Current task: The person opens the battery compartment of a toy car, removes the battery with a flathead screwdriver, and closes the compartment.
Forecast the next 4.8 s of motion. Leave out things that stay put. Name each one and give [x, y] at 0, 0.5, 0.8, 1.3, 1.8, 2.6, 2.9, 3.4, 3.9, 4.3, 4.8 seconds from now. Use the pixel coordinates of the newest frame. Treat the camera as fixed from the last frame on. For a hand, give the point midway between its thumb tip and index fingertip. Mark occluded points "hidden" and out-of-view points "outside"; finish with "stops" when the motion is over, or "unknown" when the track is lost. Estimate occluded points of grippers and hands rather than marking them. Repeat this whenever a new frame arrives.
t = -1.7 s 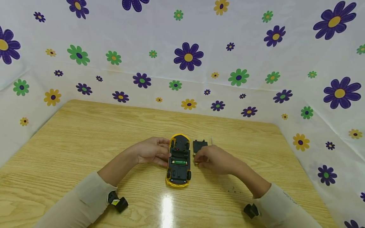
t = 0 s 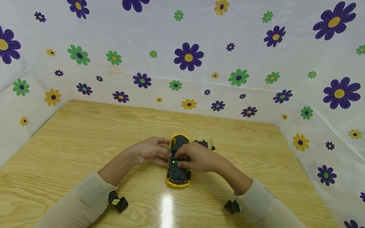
green AA battery: [177, 162] [176, 162] [177, 162] [183, 161] [195, 162] [200, 172] [200, 172] [200, 170] [202, 168] stops
right hand: [178, 161] [177, 163] [178, 162] [184, 159] [194, 161] [200, 170] [200, 171] [201, 168] [202, 155] [201, 146] [199, 141]

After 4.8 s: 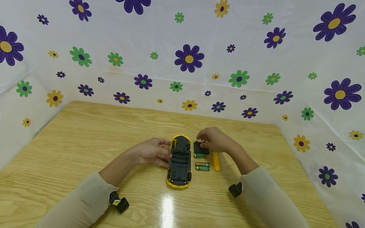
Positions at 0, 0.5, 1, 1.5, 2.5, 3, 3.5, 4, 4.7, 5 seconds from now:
black battery cover: [201, 148] [201, 147] [201, 147] [201, 147] [204, 140] [203, 140] [197, 145] [188, 147] [182, 156] [182, 157]
right hand: [199, 142] [198, 143] [197, 144] [198, 141] [204, 134] [203, 133] [197, 136] [190, 139] [182, 146] [181, 148]

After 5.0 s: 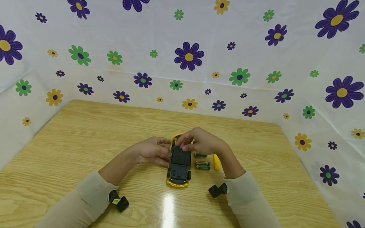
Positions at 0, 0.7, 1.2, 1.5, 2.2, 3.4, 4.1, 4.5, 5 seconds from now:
right hand: [181, 147] [181, 146] [180, 147] [181, 147] [181, 150] [180, 151] [184, 150] [186, 153] [187, 154]

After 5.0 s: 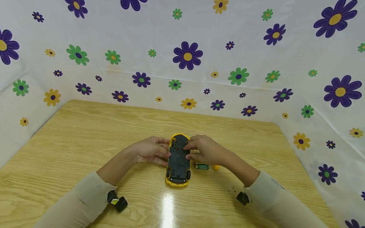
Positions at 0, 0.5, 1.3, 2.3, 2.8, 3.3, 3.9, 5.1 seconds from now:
yellow toy car: [179, 160] [179, 160] [179, 161] [179, 160] [178, 158] [174, 156] [172, 155] [174, 150]
left hand: [172, 147] [172, 147] [172, 147] [172, 147] [171, 144] [168, 141] stops
right hand: [186, 153] [185, 154] [185, 154] [178, 149] [177, 148] [175, 146] [171, 143] [175, 138]

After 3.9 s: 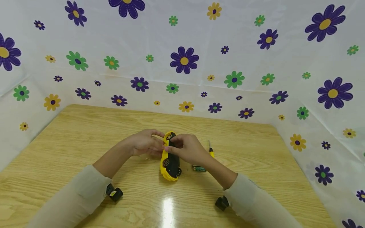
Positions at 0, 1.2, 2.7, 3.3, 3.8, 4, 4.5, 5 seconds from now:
yellow toy car: [170, 157] [172, 153] [171, 150] [173, 150] [170, 150] stops
right hand: [168, 145] [173, 141] [178, 137] [177, 139] [177, 141] [177, 142] stops

